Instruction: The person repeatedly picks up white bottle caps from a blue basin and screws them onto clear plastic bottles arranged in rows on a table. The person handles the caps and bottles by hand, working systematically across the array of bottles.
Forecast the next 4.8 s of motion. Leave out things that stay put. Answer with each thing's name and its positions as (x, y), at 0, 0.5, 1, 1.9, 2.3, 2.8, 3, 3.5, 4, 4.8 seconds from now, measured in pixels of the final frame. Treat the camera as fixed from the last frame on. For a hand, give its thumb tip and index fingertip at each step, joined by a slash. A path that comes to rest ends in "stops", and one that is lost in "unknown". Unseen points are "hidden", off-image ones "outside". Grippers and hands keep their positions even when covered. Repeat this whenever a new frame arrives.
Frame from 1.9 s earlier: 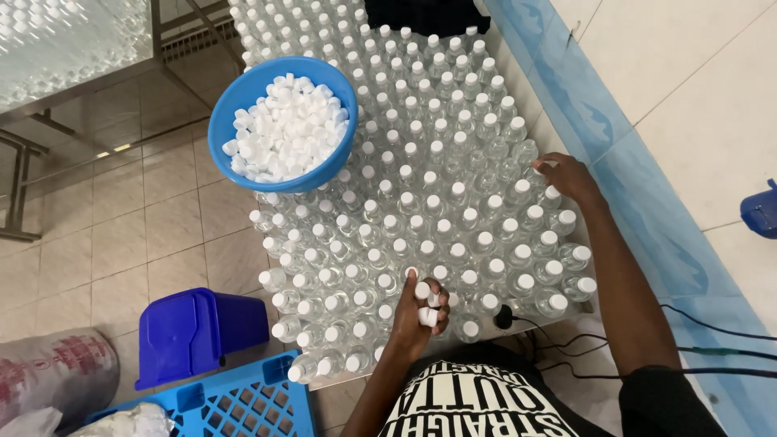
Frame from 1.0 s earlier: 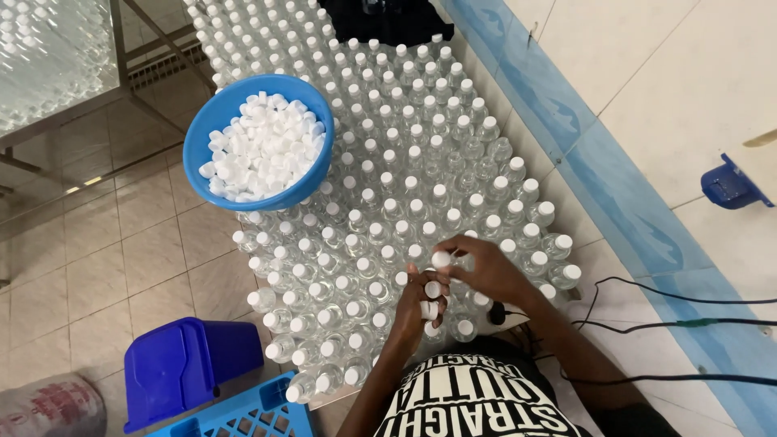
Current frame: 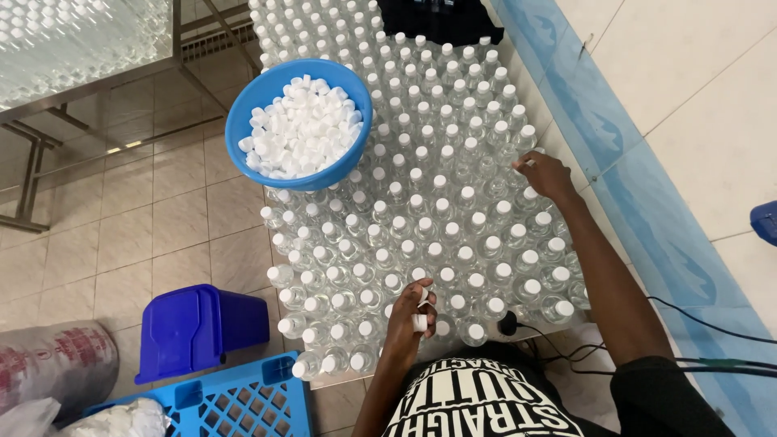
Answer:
white bottle cap: hidden hidden (438, 285) (447, 265) (498, 178) (497, 182) (503, 180) (497, 186) stops
left hand: (417, 287)/(431, 282) (421, 279)/(437, 278) (429, 277)/(442, 277) (419, 270)/(443, 279) (416, 286)/(421, 286) (419, 293)/(414, 285) (423, 290)/(419, 284) (434, 292)/(430, 278) (428, 297)/(426, 278) (442, 304)/(439, 270)
right hand: (512, 162)/(519, 164) (515, 168)/(516, 168) (516, 170)/(520, 158) (440, 274)/(440, 250) (487, 186)/(496, 173) (486, 179)/(494, 178) (490, 174)/(493, 180) (497, 185)/(493, 182) (497, 183)/(495, 180) (441, 315)/(432, 290)

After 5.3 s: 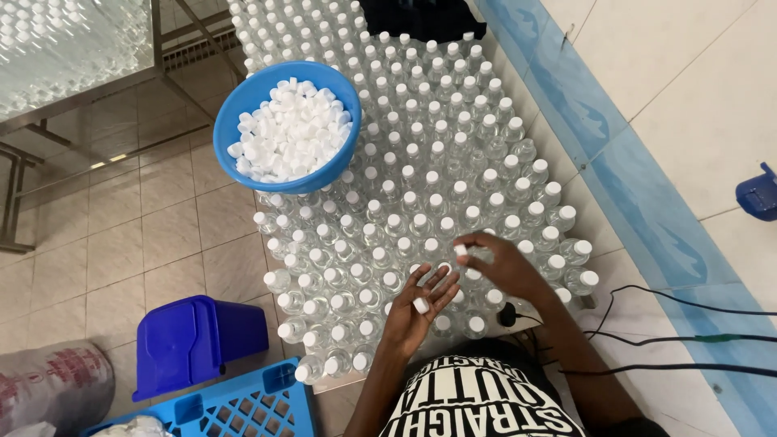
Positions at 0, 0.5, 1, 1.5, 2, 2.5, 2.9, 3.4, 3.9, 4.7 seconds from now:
white bottle cap: (460, 250) (532, 140) (526, 138) (526, 138) (525, 143) (523, 137) stops
white bottle cap: (421, 305) (405, 311) (406, 297) (423, 261) (421, 277) (415, 295) (429, 286) (476, 166) (489, 136) (489, 130)
left hand: (431, 293)/(428, 269) (407, 290)/(408, 281) (408, 289)/(406, 278) (421, 289)/(419, 269) (422, 284)/(423, 265) (414, 286)/(416, 285) (427, 282)/(420, 292) (380, 282)/(397, 280) (332, 320)/(344, 314) (307, 264)/(313, 260)
right hand: (459, 260)/(457, 244) (521, 141)/(531, 130) (521, 132)/(523, 137) (525, 141)/(521, 142) (526, 138)/(522, 140) (494, 183)/(497, 158) (427, 304)/(413, 275) (477, 179)/(477, 158) (490, 142)/(500, 134) (498, 143)/(495, 140)

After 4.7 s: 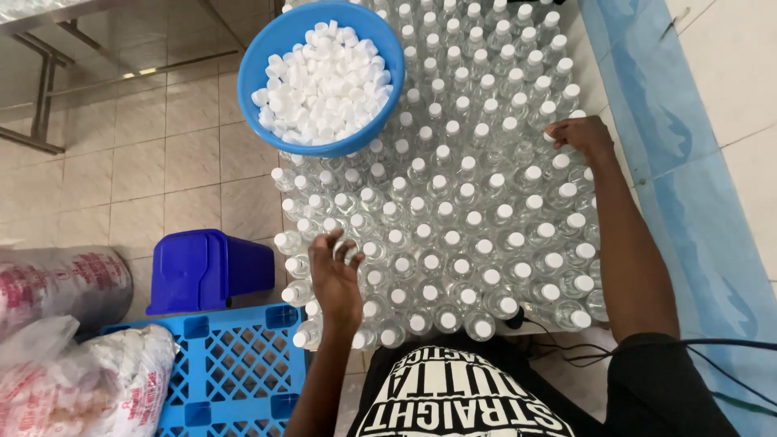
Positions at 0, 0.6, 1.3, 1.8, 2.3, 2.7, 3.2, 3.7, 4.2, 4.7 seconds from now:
handful of white bottle caps: hidden hidden (354, 112) (308, 83) (312, 91) (313, 99) (432, 218) (434, 247) (395, 278) (394, 278)
white bottle cap: hidden hidden hidden hidden hidden hidden hidden (454, 269) (534, 153) (529, 149)
left hand: (321, 245)/(328, 240) (367, 122)/(333, 80) (357, 122)/(360, 106) (319, 73)/(307, 65) (303, 75)/(308, 74) (303, 90)/(308, 86) (421, 206)/(426, 191) (430, 246)/(430, 226) (389, 276)/(386, 260) (386, 277)/(384, 262)
right hand: (549, 139)/(547, 133) (549, 196)/(560, 181) (562, 276)/(566, 262) (568, 284)/(570, 270) (558, 280)/(558, 265) (543, 272)/(545, 257) (453, 234)/(456, 208) (445, 250)/(445, 224) (525, 148)/(530, 136) (519, 143)/(524, 141)

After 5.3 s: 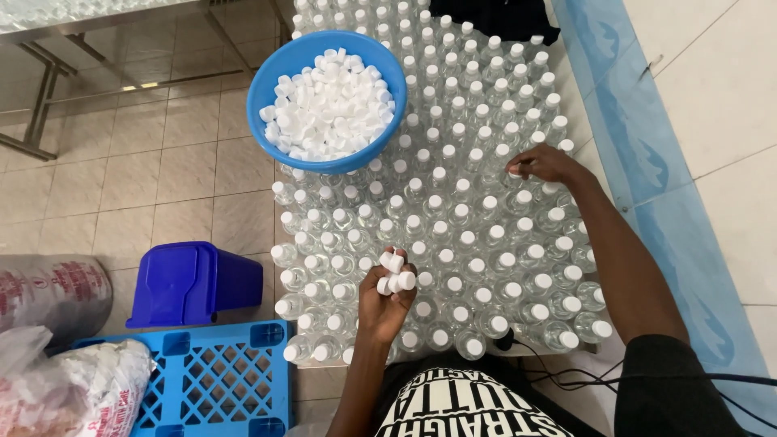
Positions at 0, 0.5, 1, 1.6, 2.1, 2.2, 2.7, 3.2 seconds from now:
handful of white bottle caps: (396, 274) (410, 281) (417, 297) (396, 304) (379, 309) (381, 308) (389, 307) (338, 359)
white bottle cap: (516, 170) (501, 176) (501, 176) hidden hidden hidden hidden hidden
white bottle cap: hidden (406, 266) (414, 280) (486, 174) (487, 169) (488, 166) (483, 176) (483, 180)
left hand: (391, 271)/(393, 249) (406, 275)/(410, 256) (413, 280)/(421, 267) (394, 287)/(397, 276) (374, 295)/(375, 286) (376, 294)/(377, 284) (382, 294)/(382, 285) (327, 343)/(325, 335)
right hand: (510, 169)/(506, 169) (488, 172)/(491, 156) (410, 289)/(413, 276) (482, 179)/(484, 164) (481, 170)/(484, 166) (479, 171)/(481, 167) (482, 176)/(477, 171) (477, 178)/(476, 177)

